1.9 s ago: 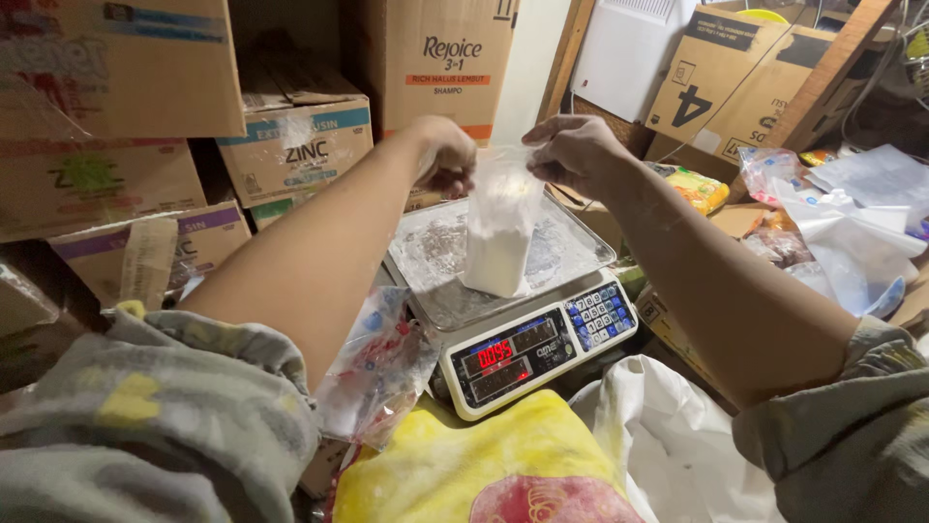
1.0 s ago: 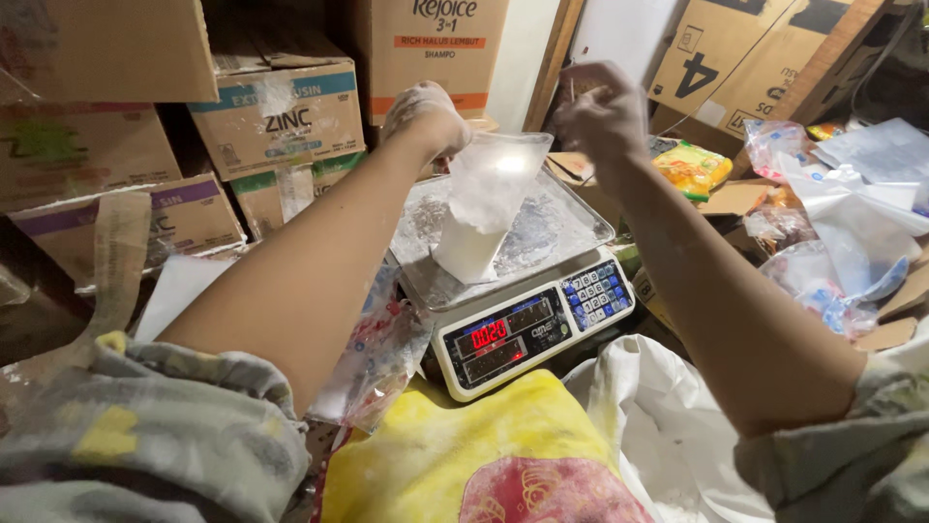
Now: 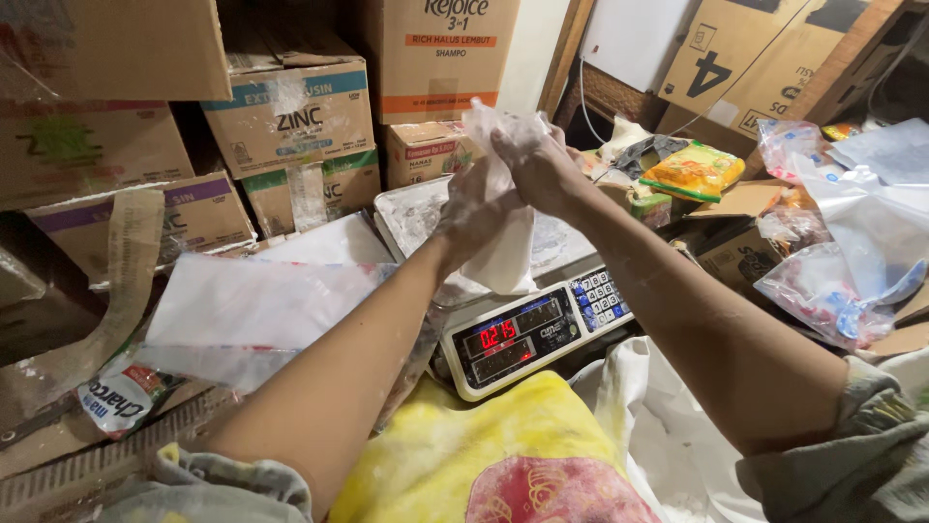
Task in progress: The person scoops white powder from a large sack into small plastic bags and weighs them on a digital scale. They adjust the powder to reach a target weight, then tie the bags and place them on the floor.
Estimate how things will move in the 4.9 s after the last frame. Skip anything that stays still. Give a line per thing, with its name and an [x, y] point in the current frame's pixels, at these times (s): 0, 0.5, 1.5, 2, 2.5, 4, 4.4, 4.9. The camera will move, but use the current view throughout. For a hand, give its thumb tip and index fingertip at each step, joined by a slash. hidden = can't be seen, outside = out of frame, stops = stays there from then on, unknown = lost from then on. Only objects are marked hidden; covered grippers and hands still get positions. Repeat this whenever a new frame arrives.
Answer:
small clear plastic bag filled with white powder: [504, 232] [520, 253] [498, 438] [749, 519] [630, 380] [535, 302] [557, 389] [602, 460]
left hand: [530, 191]/[497, 152] [528, 172]/[544, 173] [559, 366]/[568, 389] [638, 446]/[663, 459] [546, 373]/[588, 404] [544, 251]/[563, 244] [595, 324]/[601, 319] [633, 371]/[626, 369]
right hand: [496, 133]/[499, 143] [509, 123]/[543, 39] [571, 404]/[609, 346] outside/[845, 515] [697, 412]/[694, 405] [562, 254]/[555, 264] [619, 307]/[592, 307] [635, 349]/[610, 348]

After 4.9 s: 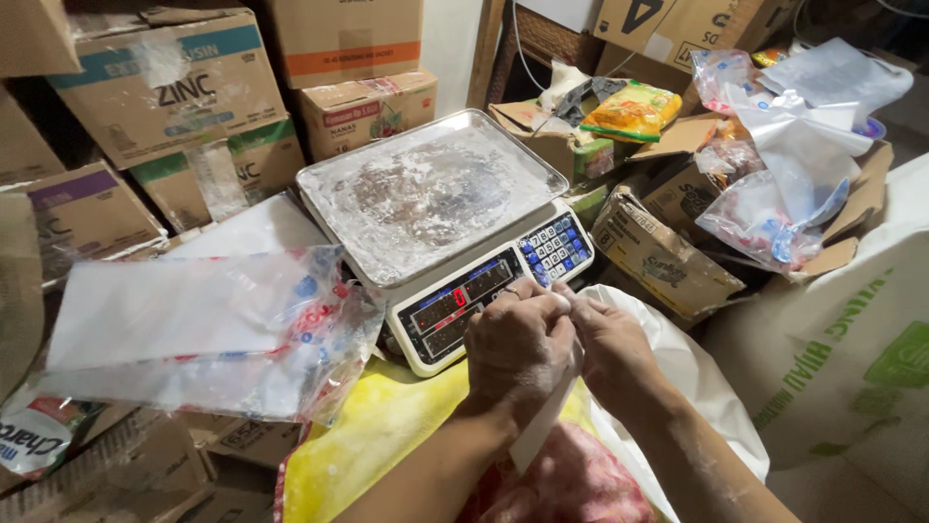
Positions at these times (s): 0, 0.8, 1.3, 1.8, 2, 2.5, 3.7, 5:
small clear plastic bag filled with white powder: [549, 407] [597, 335] [572, 344] [542, 380] [543, 382] [545, 387] [540, 373] [640, 375]
left hand: [568, 314]/[562, 314] [579, 345]/[571, 312] [571, 345]/[536, 317] [549, 331]/[524, 304] [539, 328]/[514, 299] [533, 320]/[518, 302] [534, 333]/[557, 322] [655, 280]/[669, 288]
right hand: [575, 294]/[551, 297] [563, 326]/[564, 316] [562, 334]/[550, 325] [563, 335]/[554, 320] [557, 337]/[546, 324] [552, 345]/[558, 337] [568, 295]/[552, 312] [703, 393]/[619, 360]

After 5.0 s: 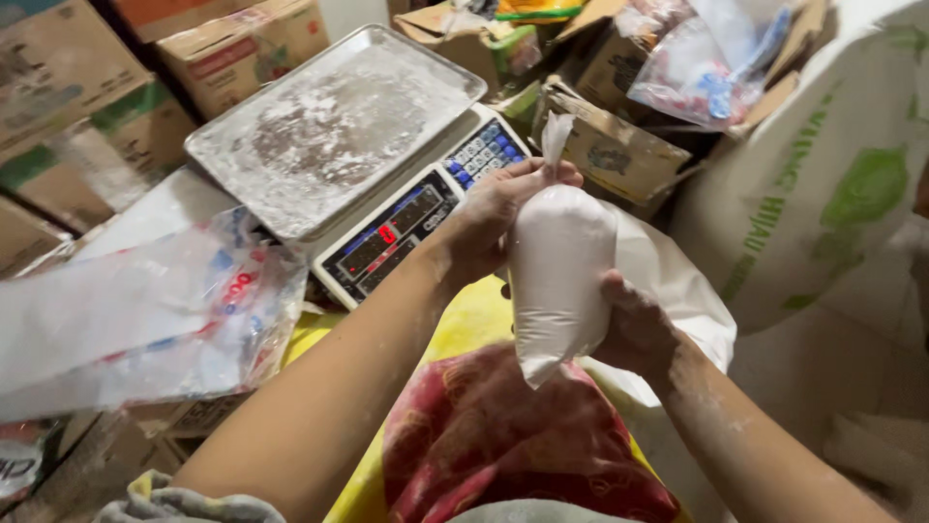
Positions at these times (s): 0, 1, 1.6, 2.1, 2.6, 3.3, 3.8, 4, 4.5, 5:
small clear plastic bag filled with white powder: [559, 273] outside hidden hidden hidden hidden hidden hidden hidden hidden
left hand: [557, 169]/[574, 175] outside/[830, 506] outside outside outside [696, 376]/[686, 355] [434, 323]/[426, 299] [316, 320]/[289, 306] [215, 276]/[190, 278] [190, 279]/[187, 287]
right hand: [615, 276]/[541, 263] outside outside outside outside [839, 412]/[819, 428] [631, 315]/[657, 290] [539, 302]/[558, 270] [307, 305]/[310, 279] [200, 277]/[205, 274]

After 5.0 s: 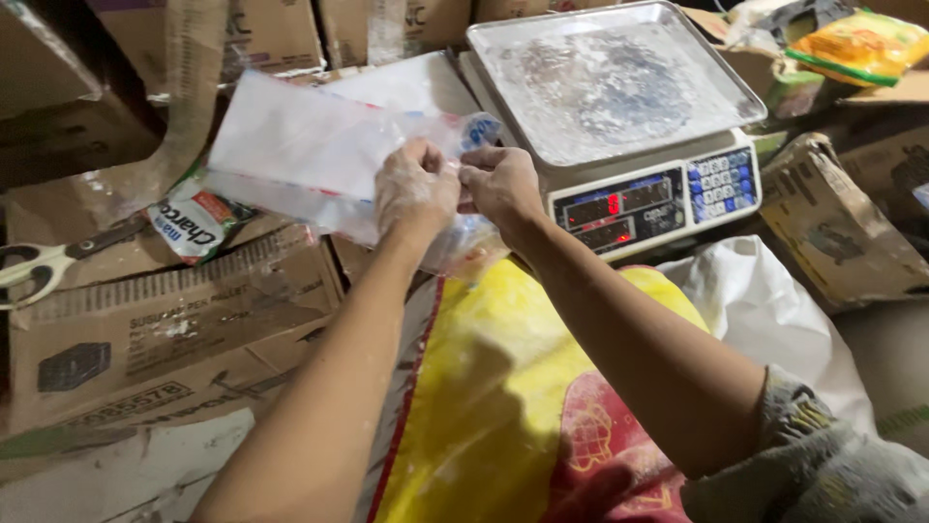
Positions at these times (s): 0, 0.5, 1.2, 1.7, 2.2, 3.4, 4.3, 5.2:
empty small clear plastic bag: [348, 153] [358, 155] [426, 168] [609, 179] [827, 219] [719, 263] [715, 317] [752, 316]
left hand: [452, 161]/[442, 168] [443, 175]/[443, 186] [444, 163]/[435, 169] [549, 178]/[498, 161] [651, 268]/[654, 274] [726, 301]/[711, 307] [698, 280]/[712, 291] [742, 323]/[695, 280]
right hand: [458, 164]/[454, 163] [455, 163]/[466, 165] [519, 152]/[514, 163] [710, 161]/[702, 162] outside/[887, 155] [752, 282]/[735, 279] [771, 317]/[742, 302] [844, 311]/[819, 304]

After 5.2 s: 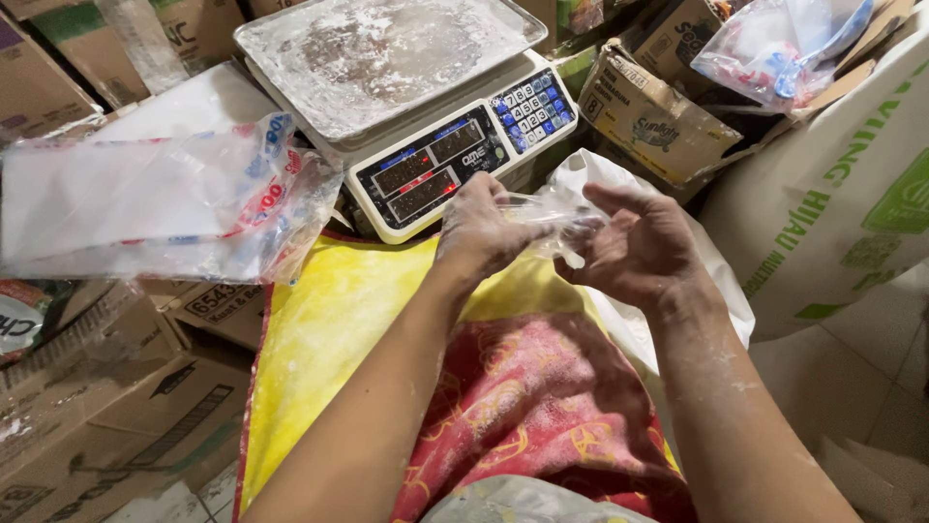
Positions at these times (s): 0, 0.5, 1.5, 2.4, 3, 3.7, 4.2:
empty small clear plastic bag: [544, 218] [572, 221] [512, 134] [518, 192] [527, 194] [514, 173] [521, 172]
large open white sack of powder: [660, 269] [660, 269] [660, 269] [646, 233] [637, 239] [636, 220] [636, 221]
left hand: [544, 228]/[499, 202] [557, 210]/[575, 212] [486, 131]/[495, 117] [594, 213]/[535, 209] [561, 238]/[542, 234] [558, 186]/[541, 195] [558, 187]/[542, 199]
right hand: [600, 187]/[586, 188] [563, 228]/[576, 195] [609, 240]/[607, 236] [593, 287]/[591, 288] [570, 293]/[554, 304] [577, 288]/[564, 295] [629, 272]/[635, 284]

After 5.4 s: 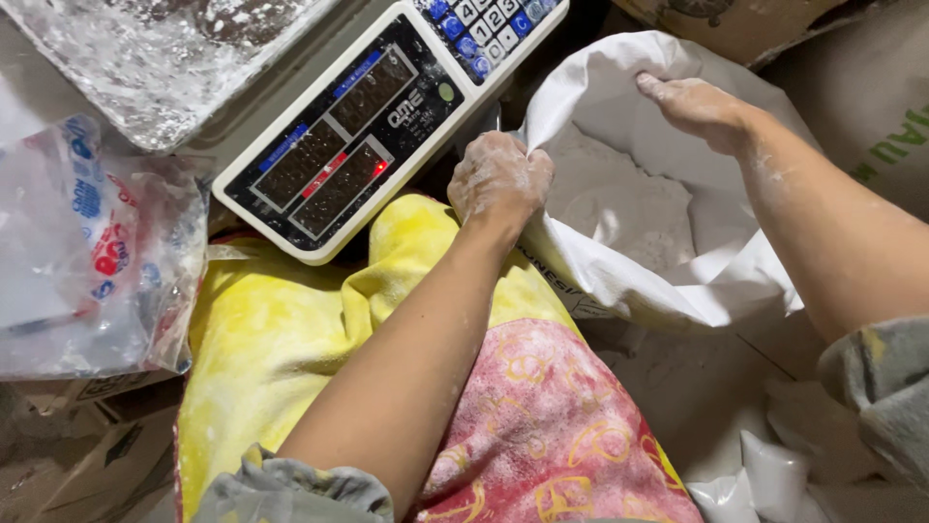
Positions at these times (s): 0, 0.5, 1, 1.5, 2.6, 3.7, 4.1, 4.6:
empty small clear plastic bag: [483, 131] [474, 129] [473, 129] [479, 115] [479, 114] [486, 118] [487, 117] [485, 109]
large open white sack of powder: [668, 189] [669, 178] [645, 171] [656, 170] [667, 178] [673, 183] [685, 187] [685, 191]
left hand: [538, 154]/[528, 161] [538, 156]/[523, 164] [545, 143]/[522, 148] [531, 89]/[525, 137] [529, 89]/[518, 115] [535, 97]/[529, 123] [537, 100]/[530, 126] [529, 100]/[523, 113]
right hand: [641, 81]/[655, 86] [610, 181]/[625, 154] [590, 225]/[611, 228] [618, 206]/[668, 130] [600, 252]/[615, 206] [587, 240]/[634, 206] [581, 247]/[620, 197] [632, 223]/[627, 222]

